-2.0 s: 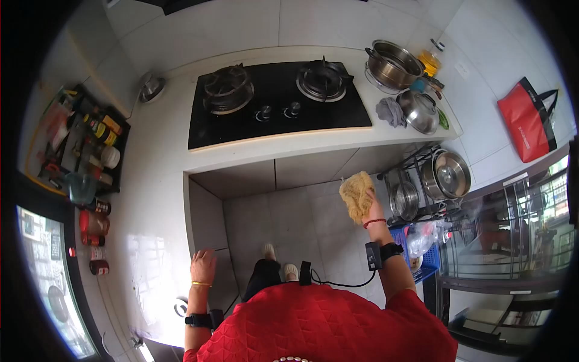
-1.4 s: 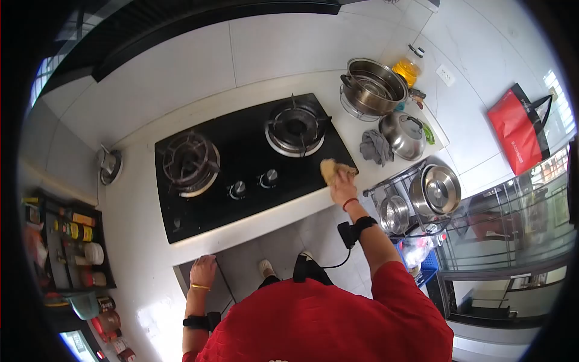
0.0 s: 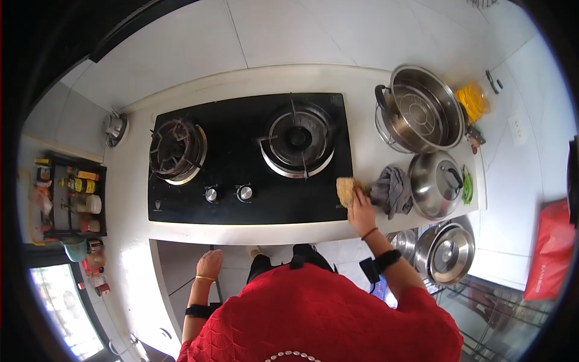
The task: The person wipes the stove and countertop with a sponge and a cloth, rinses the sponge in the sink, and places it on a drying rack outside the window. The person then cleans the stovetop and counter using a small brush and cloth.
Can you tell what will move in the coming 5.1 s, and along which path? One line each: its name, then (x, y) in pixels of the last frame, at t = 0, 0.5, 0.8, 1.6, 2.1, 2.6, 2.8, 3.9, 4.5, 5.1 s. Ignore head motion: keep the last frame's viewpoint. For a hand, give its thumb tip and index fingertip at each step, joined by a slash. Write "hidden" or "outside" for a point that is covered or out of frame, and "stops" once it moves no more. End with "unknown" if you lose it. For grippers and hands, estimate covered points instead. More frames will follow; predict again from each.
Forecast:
yellow-brown sponge: (347, 191) (345, 100) (351, 132) (306, 162) (229, 162) (233, 144) (227, 177) (225, 174) (230, 172) (230, 172)
gray cloth: (392, 191) (392, 191) (392, 191) (392, 191) (392, 191) (392, 191) (393, 188) (308, 203) (301, 202) (339, 197)
left hand: (220, 258)/(220, 252) (223, 262)/(220, 255) (220, 273)/(217, 267) (280, 187)/(288, 171) (236, 184)/(241, 171) (235, 162)/(242, 153) (228, 192)/(233, 187) (228, 191)/(236, 181) (231, 187)/(239, 178) (231, 186)/(239, 176)
right hand: (351, 200)/(353, 187) (343, 103)/(345, 100) (352, 136)/(355, 132) (335, 158)/(314, 152) (364, 198)/(372, 186) (376, 197)/(381, 180) (371, 198)/(380, 190) (290, 198)/(296, 178) (277, 187)/(273, 173) (324, 180)/(322, 171)

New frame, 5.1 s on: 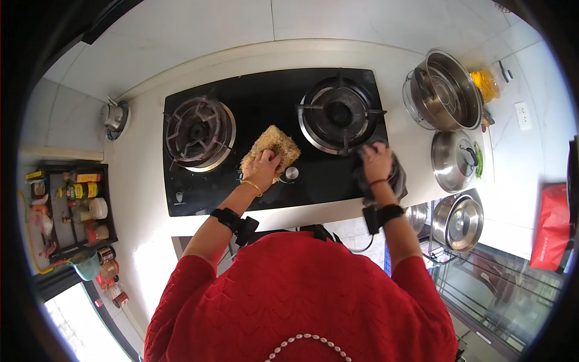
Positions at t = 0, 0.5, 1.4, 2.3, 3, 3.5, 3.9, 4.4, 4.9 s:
gray cloth: (380, 172) (369, 178) (383, 168) (393, 125) (398, 171) (382, 180) (384, 171) (372, 31) (364, 76)
left hand: (272, 168)/(280, 156) (273, 165)/(281, 153) (274, 167)/(281, 156) (276, 169)/(283, 159) (334, 180)/(336, 161) (373, 187)/(369, 166) (393, 186)/(388, 153) (382, 40)/(400, 31) (363, 79)/(371, 85)
right hand: (366, 156)/(365, 148) (339, 158)/(339, 148) (369, 143)/(372, 133) (373, 107)/(370, 102) (417, 164)/(409, 151) (410, 174)/(400, 163) (409, 171)/(409, 146) (388, 167)/(398, 158) (388, 166)/(399, 157)

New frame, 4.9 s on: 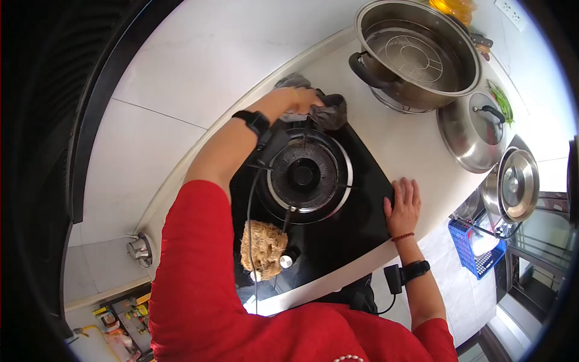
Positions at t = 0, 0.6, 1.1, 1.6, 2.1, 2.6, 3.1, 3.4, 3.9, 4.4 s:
gray cloth: (309, 104) (237, 159) (235, 175) (236, 194) (233, 208) (231, 193) (247, 213) (235, 209) (267, 227) (265, 228)
left hand: (307, 112)/(323, 110) (239, 166)/(242, 149) (254, 187)/(263, 168) (251, 191)/(257, 175) (270, 226)/(274, 214) (256, 188)/(261, 176) (289, 237)/(299, 227) (259, 225)/(266, 209) (300, 255)/(308, 246) (300, 249)/(307, 241)

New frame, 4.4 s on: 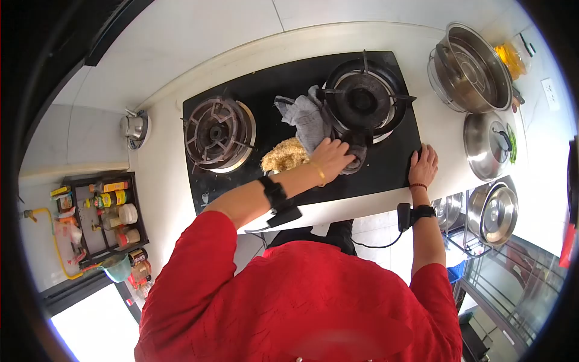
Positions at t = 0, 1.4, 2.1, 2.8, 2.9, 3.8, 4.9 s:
gray cloth: (317, 127) (286, 83) (398, 52) (309, 48) (343, 33) outside (389, 19)
left hand: (341, 159)/(349, 154) (290, 83)/(302, 71) (410, 47)/(417, 48) (308, 38)/(326, 33) (344, 26)/(361, 20) outside (397, 13)/(403, 11)

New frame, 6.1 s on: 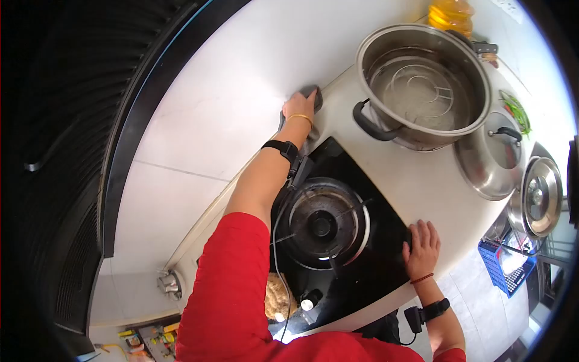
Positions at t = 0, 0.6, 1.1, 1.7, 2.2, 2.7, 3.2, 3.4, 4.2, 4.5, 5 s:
gray cloth: (307, 110) (311, 107) (283, 82) (264, 85) (306, 140) (234, 201) (300, 149) (261, 187) (237, 209) (234, 202) (234, 202)
left hand: (302, 105)/(310, 89) (315, 101)/(320, 88) (270, 43)/(278, 21) (265, 44)/(281, 24) (303, 146)/(317, 137) (225, 199)/(231, 183) (294, 150)/(304, 135) (256, 189)/(262, 174) (249, 216)/(253, 213) (216, 267)/(222, 264) (201, 316)/(206, 312)

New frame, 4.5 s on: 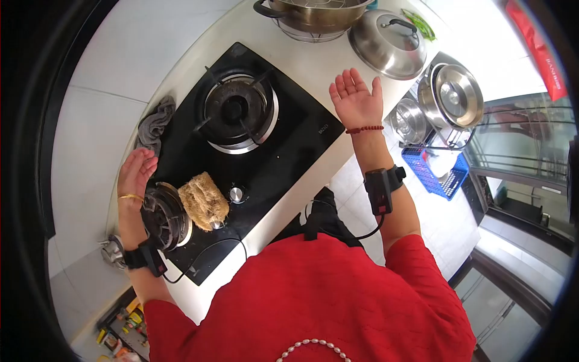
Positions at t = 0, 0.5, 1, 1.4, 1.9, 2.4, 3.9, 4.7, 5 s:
gray cloth: (155, 126) (155, 126) (155, 126) (155, 126) (155, 126) (151, 134) (131, 189) (157, 268) (117, 234)
left hand: (140, 154)/(146, 151) (136, 231)/(140, 225) (189, 324)/(191, 319) (200, 319)/(196, 321) (199, 308)/(193, 314) stops
right hand: (378, 79)/(351, 71) (320, 69)/(287, 76) (196, 173)/(193, 169) (170, 216)/(147, 206) (152, 170)/(131, 165) (147, 150)/(142, 140) (128, 200)/(126, 194) (145, 275)/(138, 265) (104, 253)/(106, 243)

